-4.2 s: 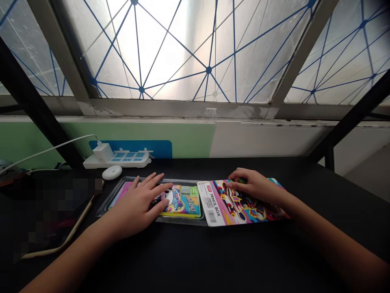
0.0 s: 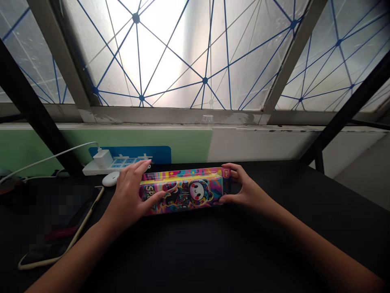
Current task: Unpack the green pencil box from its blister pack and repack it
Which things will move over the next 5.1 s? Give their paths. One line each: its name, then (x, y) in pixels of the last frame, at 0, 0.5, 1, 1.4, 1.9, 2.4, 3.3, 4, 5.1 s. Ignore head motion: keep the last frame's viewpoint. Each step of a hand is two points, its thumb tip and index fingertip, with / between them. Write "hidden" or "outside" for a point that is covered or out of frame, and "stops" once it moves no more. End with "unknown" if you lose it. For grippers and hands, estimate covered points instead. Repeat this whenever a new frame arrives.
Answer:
green pencil box with cartoon lids: (182, 195) (188, 201) (175, 202) (164, 203) (172, 197) (176, 195) (179, 192) (177, 187) (195, 246)
colorful printed backing card: (186, 173) (192, 189) (184, 194) (210, 193) (227, 196) (243, 187) (185, 235) stops
clear plastic blister tray: (186, 193) (191, 202) (174, 205) (157, 208) (162, 199) (171, 198) stops
left hand: (161, 190)/(154, 162) (159, 206)/(161, 194) (171, 211)/(166, 181) (173, 211)/(171, 178) (175, 208)/(170, 182) (164, 201)/(163, 182) (162, 191)/(164, 181) (155, 196)/(155, 181) (149, 284)/(127, 216)
right hand: (221, 199)/(222, 168) (225, 210)/(213, 188) (201, 228)/(190, 192) (225, 207)/(217, 187) (197, 211)/(184, 191) (258, 200)/(238, 182) (194, 192)/(194, 186) (205, 193)/(202, 189) (229, 200)/(230, 210)

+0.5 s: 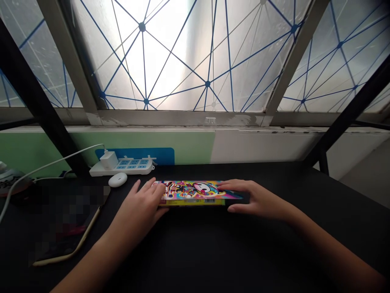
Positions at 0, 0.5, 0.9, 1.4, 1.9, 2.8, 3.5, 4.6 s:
green pencil box with cartoon lids: (192, 202) (180, 203) (169, 203) (177, 198) (181, 196) (183, 193) (182, 188) (201, 246)
colorful printed backing card: (196, 190) (188, 195) (214, 194) (231, 197) (247, 188) (190, 234) stops
clear plastic blister tray: (196, 203) (180, 205) (164, 207) (169, 200) (178, 198) stops
left hand: (164, 207)/(166, 194) (176, 211)/(170, 182) (178, 211)/(175, 179) (181, 209)/(175, 183) (169, 201)/(168, 183) (167, 192)/(169, 182) (161, 197)/(160, 182) (157, 283)/(135, 216)
right hand: (230, 210)/(217, 189) (206, 228)/(194, 193) (230, 208)/(221, 188) (202, 212)/(188, 192) (262, 201)/(242, 183) (199, 193)/(198, 187) (210, 194)/(206, 189) (234, 200)/(234, 211)

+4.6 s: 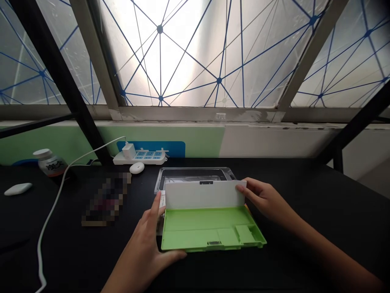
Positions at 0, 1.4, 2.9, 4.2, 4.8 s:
green pencil box with cartoon lids: (210, 223) (197, 217) (204, 210) (183, 178) (179, 181)
colorful printed backing card: (162, 200) (162, 200) (162, 200) (223, 218) (219, 219)
clear plastic blister tray: (196, 177) (196, 177) (196, 177) (186, 178) (182, 181)
left hand: (175, 245)/(157, 194) (180, 243)/(160, 194) (161, 217)/(155, 190) (184, 178)/(179, 168) (181, 180)/(180, 168)
right hand: (241, 186)/(241, 196) (196, 203)/(199, 201) (246, 224)/(242, 199) (225, 234)/(217, 219) (223, 195)/(230, 196)

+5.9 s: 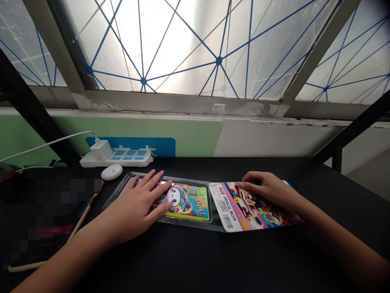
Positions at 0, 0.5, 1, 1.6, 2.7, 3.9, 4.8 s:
green pencil box with cartoon lids: (168, 199) (168, 200) (168, 198) (174, 204) hidden (192, 198) (188, 197)
colorful printed backing card: (256, 206) (249, 206) (264, 202) (239, 214) (195, 206) (192, 219) (191, 206)
clear plastic blister tray: (171, 202) (171, 201) (173, 200) (171, 204) hidden (194, 200) (190, 195)
left hand: (170, 203)/(172, 182) (173, 202)/(173, 181) (174, 203)/(174, 181) (186, 210)/(183, 187) (157, 178)/(160, 169) (176, 207)/(176, 178) (166, 201)/(169, 185)
right hand: (239, 184)/(243, 187) (236, 181)/(241, 185) (242, 180)/(249, 183) (224, 184)/(230, 191) (170, 197)/(174, 178) (216, 227)/(220, 222) (218, 203)/(215, 195)

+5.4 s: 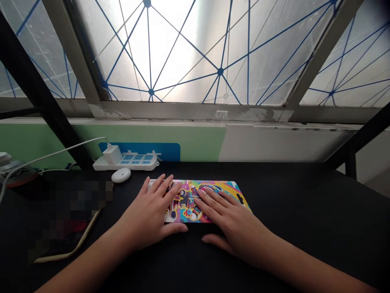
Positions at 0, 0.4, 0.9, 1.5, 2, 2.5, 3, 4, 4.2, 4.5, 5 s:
green pencil box with cartoon lids: hidden hidden (184, 200) (181, 195) (181, 187) (191, 193) (188, 194) (189, 236) (191, 253) (191, 244) (202, 256)
colorful printed backing card: (197, 201) (213, 201) (243, 200) (251, 198) (258, 256) (202, 238) (199, 249) stops
clear plastic blister tray: (167, 189) (152, 183) (180, 202) (179, 198) (182, 192) (192, 195) (184, 194) stops
left hand: (186, 227)/(182, 186) (185, 227)/(180, 183) (185, 217)/(180, 183) (171, 198)/(170, 180) (169, 190)/(167, 175) (179, 198)/(175, 180) unknown
right hand: (204, 237)/(193, 200) (228, 215)/(219, 202) (230, 221)/(218, 204) (232, 207)/(212, 191) (223, 275)/(186, 262) (158, 269)/(153, 253) (200, 201)/(200, 183) (240, 235)/(221, 223) (243, 273)/(220, 258) (241, 272)/(225, 233) (237, 205)/(233, 212)

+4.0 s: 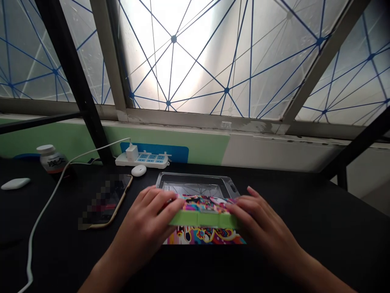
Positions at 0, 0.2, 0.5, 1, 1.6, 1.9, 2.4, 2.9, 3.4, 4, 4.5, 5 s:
green pencil box with cartoon lids: (200, 212) (200, 228) (199, 224) (208, 231) (205, 225) (200, 223) (199, 221) (201, 222) (202, 222) (196, 169) (193, 182) (182, 180)
colorful printed backing card: (204, 236) (204, 236) (204, 236) (204, 236) (204, 236) (204, 236) (204, 236) (204, 236) (204, 236) (204, 236) (199, 221) (207, 222)
clear plastic blister tray: (196, 185) (196, 185) (196, 185) (196, 185) (196, 185) (196, 185) (196, 185) (196, 185) (196, 185) (196, 185) (199, 181) (188, 179)
left hand: (174, 212)/(185, 201) (168, 241)/(175, 218) (166, 240)/(166, 205) (167, 245)/(159, 199) (169, 231)/(168, 219) (168, 233)/(159, 202) (168, 235)/(156, 195) (164, 237)/(160, 208) (160, 228)/(154, 198) (180, 177)/(166, 158) (188, 183)/(180, 167) (177, 183)/(174, 170)
right hand: (237, 217)/(224, 205) (238, 245)/(222, 231) (237, 247)/(226, 218) (236, 196)/(233, 203) (238, 217)/(232, 200) (215, 216)/(214, 206) (198, 205)/(202, 202) (248, 267)/(233, 222) (242, 239)/(236, 208) (224, 182)/(222, 166) (208, 213)/(202, 198) (206, 227)/(204, 205)

